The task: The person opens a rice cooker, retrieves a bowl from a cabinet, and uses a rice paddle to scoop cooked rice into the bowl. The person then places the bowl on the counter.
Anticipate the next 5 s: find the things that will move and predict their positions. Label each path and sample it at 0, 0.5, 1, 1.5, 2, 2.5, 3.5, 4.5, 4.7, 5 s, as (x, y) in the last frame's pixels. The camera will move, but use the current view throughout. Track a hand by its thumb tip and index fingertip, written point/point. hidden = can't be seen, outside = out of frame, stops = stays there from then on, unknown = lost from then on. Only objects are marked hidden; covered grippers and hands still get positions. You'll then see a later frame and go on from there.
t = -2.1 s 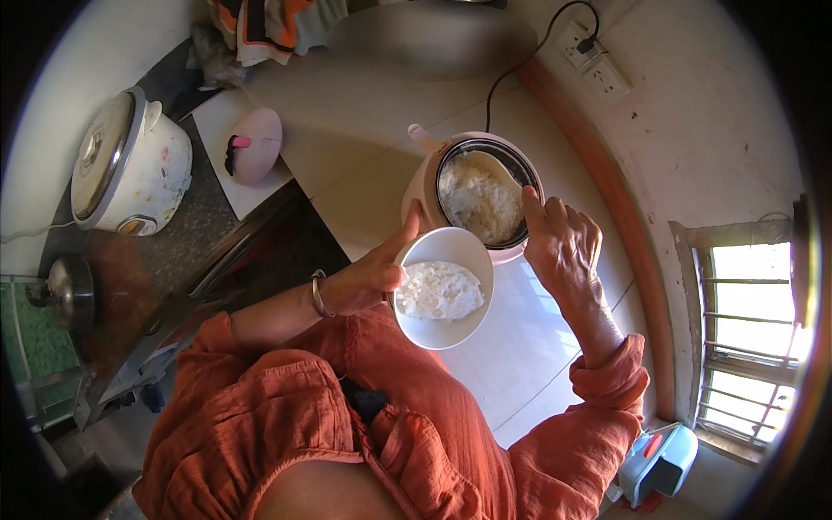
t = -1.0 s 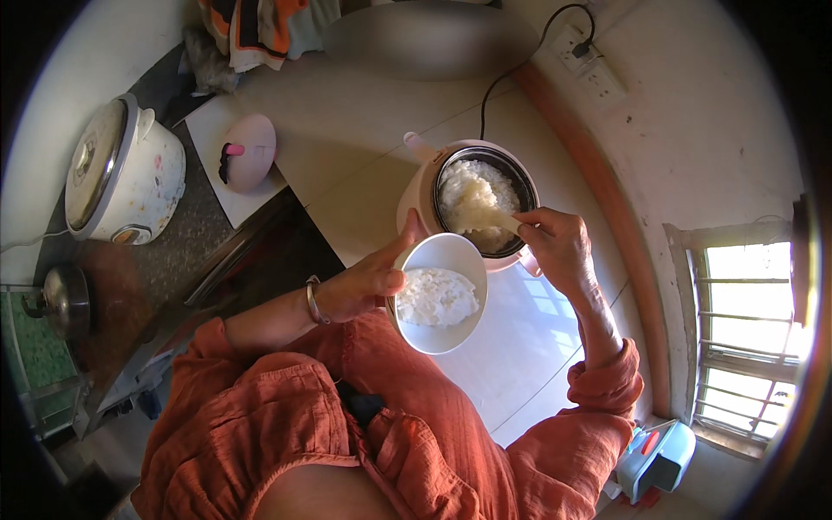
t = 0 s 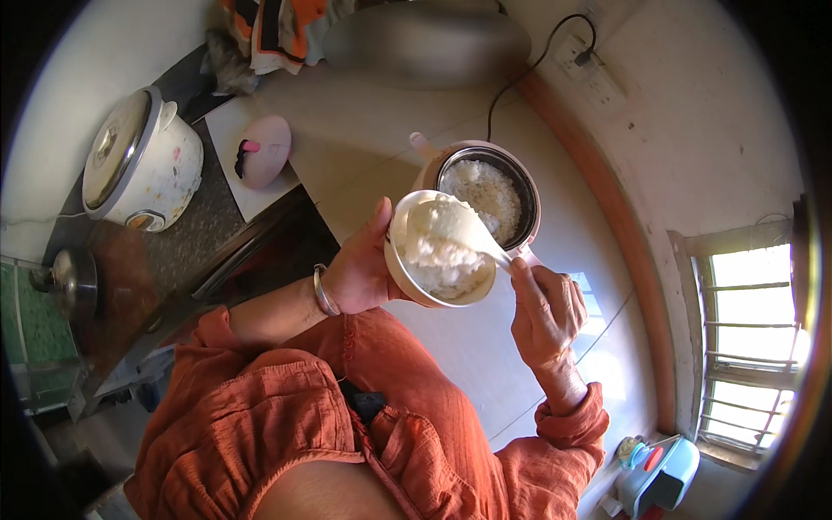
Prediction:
white rice bowl: (439, 252) (434, 250) (415, 270) (431, 288) (440, 298) (427, 281) (445, 245) (427, 229) (426, 227) (415, 226)
white plastic rice paddle: (471, 234) (472, 236) (524, 187) (513, 207) (482, 226) (494, 217) (473, 256) (478, 212) (462, 227) (492, 195)
left hand: (377, 196)/(444, 216) (374, 201)/(428, 208) (361, 229)/(415, 205) (389, 250)/(422, 216) (402, 260)/(421, 217) (382, 240)/(419, 217) (385, 201)/(443, 215) (364, 264)/(414, 199) (374, 275)/(411, 196) (369, 270)/(403, 199)
right hand: (519, 279)/(519, 261) (509, 297)/(514, 271) (559, 248)/(556, 221) (541, 246)/(536, 228) (512, 245)/(505, 244) (524, 241)/(516, 235) (508, 321)/(496, 284) (522, 295)/(519, 265) (508, 304)/(496, 270) (526, 281)/(529, 242)

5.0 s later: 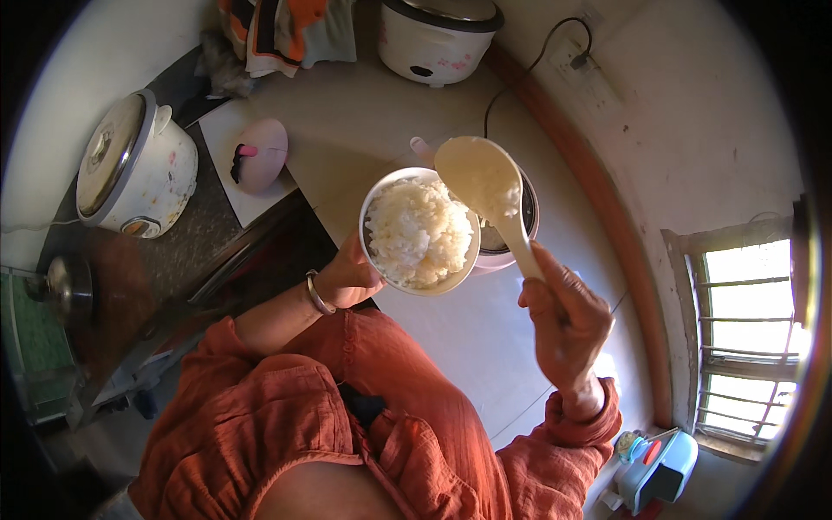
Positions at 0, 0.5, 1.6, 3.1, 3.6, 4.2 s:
white rice bowl: (419, 231) (406, 270) (436, 276) (439, 226) (442, 219) (447, 214)
white plastic rice paddle: (497, 201) (516, 188) (501, 191) (486, 212) (493, 205) (494, 200)
left hand: (375, 277)/(405, 204) (337, 275)/(400, 249) (382, 279)/(432, 225) (378, 243)/(427, 201) (388, 244)/(428, 185) (374, 206)/(435, 182)
right hand: (530, 285)/(533, 247) (546, 246)/(542, 216) (529, 222)/(528, 212) (519, 276)/(522, 252) (528, 277)/(529, 247) (541, 264)/(539, 237)

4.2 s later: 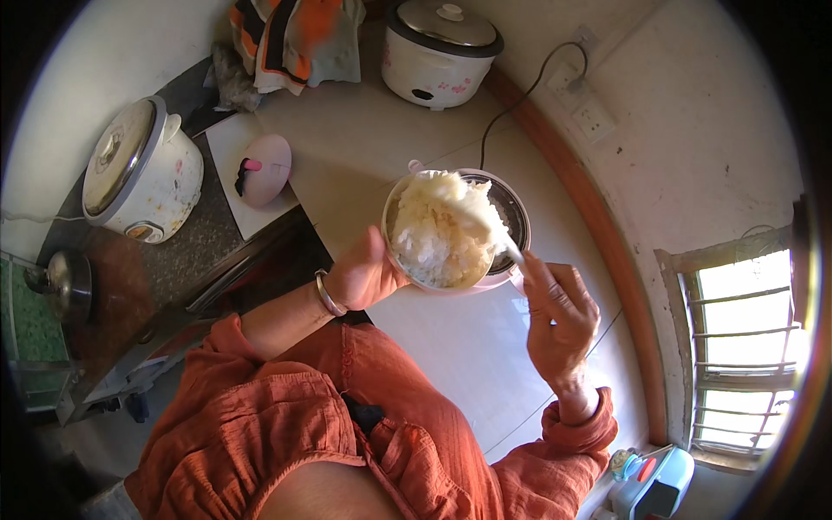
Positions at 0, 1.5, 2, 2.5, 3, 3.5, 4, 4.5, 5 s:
white rice bowl: (439, 234) (418, 203) (433, 231) (430, 244) (438, 242) (437, 243) (436, 245) (431, 239) (440, 240)
white plastic rice paddle: (484, 221) (475, 185) (459, 210) (459, 223) (474, 214) (485, 229) (470, 250) (476, 210) (472, 237)
left hand: (371, 224)/(430, 203) (342, 220)/(405, 189) (345, 200)/(418, 178) (353, 177)/(441, 197) (355, 206)/(445, 219) (365, 177)/(449, 195) (370, 177)/(457, 218) (366, 178)/(445, 203) (377, 179)/(448, 201)
right hand: (528, 282)/(525, 256) (498, 269)/(502, 231) (536, 271)/(515, 234) (531, 273)/(513, 249) (532, 272)/(525, 242) (539, 271)/(528, 247) (543, 272)/(518, 259) (528, 267)/(517, 236) (541, 272)/(519, 252)

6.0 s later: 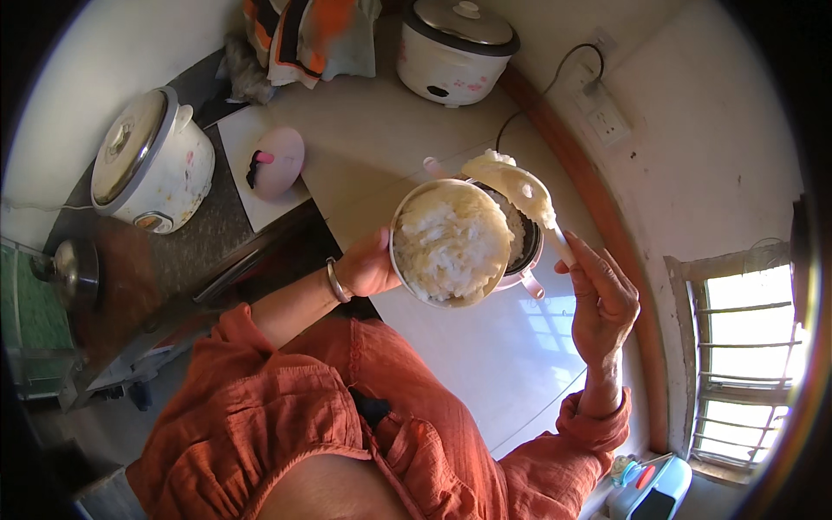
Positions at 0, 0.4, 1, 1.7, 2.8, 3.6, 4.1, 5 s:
white rice bowl: (450, 243) (450, 239) (436, 228) (429, 227) (432, 233) (434, 228) (431, 226) hidden
white plastic rice paddle: (530, 200) (494, 221) (508, 212) (508, 197) (488, 218) (522, 199) (520, 205) (511, 214)
left hand: (375, 230)/(435, 213) (394, 273)/(429, 198) (392, 276)/(420, 203) (405, 276)/(414, 194) (359, 264)/(410, 209) (390, 278)/(423, 203) (395, 282)/(424, 205) unknown
right hand: (572, 263)/(569, 233) (543, 294)/(538, 262) (541, 289)/(545, 254) (537, 275)/(539, 245) (521, 300)/(526, 266) (543, 283)/(547, 253) (551, 279)/(538, 256) (545, 285)/(535, 263)

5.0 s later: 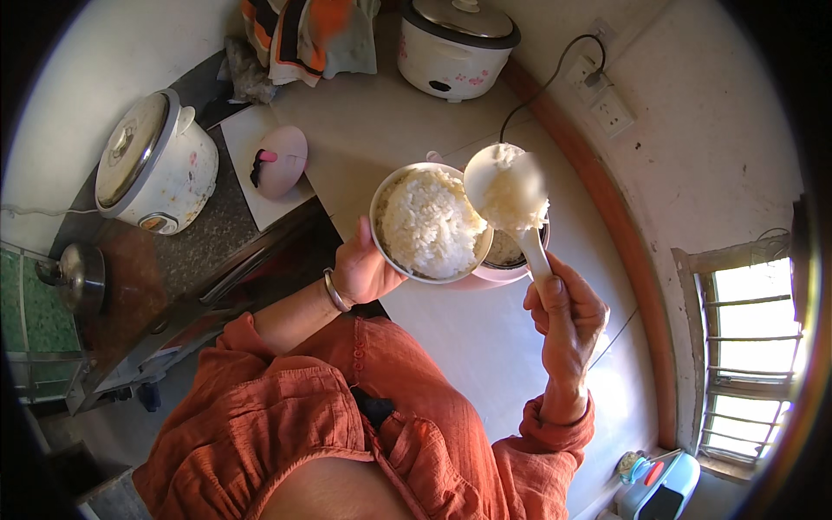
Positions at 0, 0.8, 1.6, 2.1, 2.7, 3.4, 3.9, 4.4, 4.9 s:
white rice bowl: hidden (389, 220) (400, 230) (400, 235) (399, 232) (399, 238) stops
white plastic rice paddle: (515, 205) (534, 208) (548, 212) (551, 205) (524, 209) (525, 208) (517, 209) (516, 217) (469, 224)
right hand: (551, 276)/(541, 255) (550, 283)/(555, 250) (552, 283)/(560, 255) (554, 277)/(557, 244) (548, 278)/(547, 244) (547, 280)/(547, 244) (540, 269)/(537, 247) (539, 271)/(533, 254) (505, 298)/(503, 269)

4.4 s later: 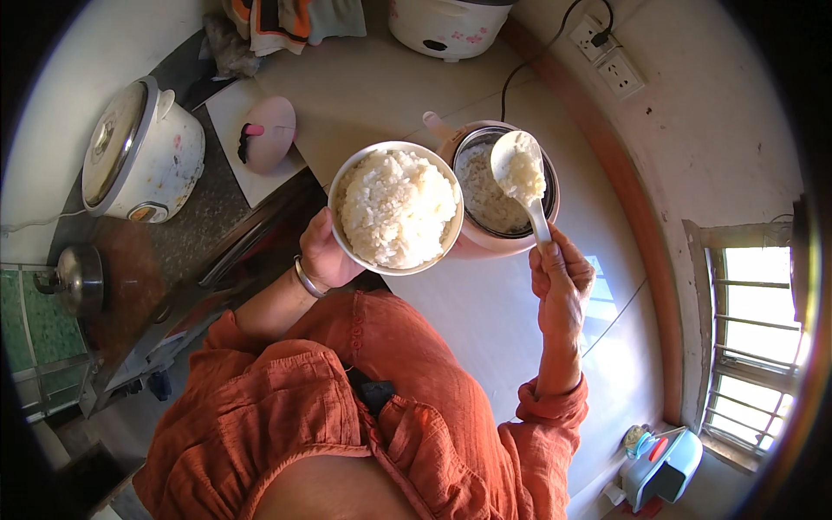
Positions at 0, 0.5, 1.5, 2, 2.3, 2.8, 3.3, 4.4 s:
white rice bowl: (399, 211) (400, 212) (406, 212) (404, 211) (402, 210) (387, 201) (393, 202) (411, 242)
white plastic rice paddle: (524, 182) (473, 190) (498, 172) (485, 168) (503, 162) (531, 173) (517, 178) (440, 245)
right hand: (550, 242)/(543, 222) (514, 272)/(512, 241) (518, 260)/(521, 223) (509, 259)/(509, 219) (527, 252)/(525, 216) (547, 252)/(548, 221) (539, 253)/(544, 224) (515, 255)/(484, 248)

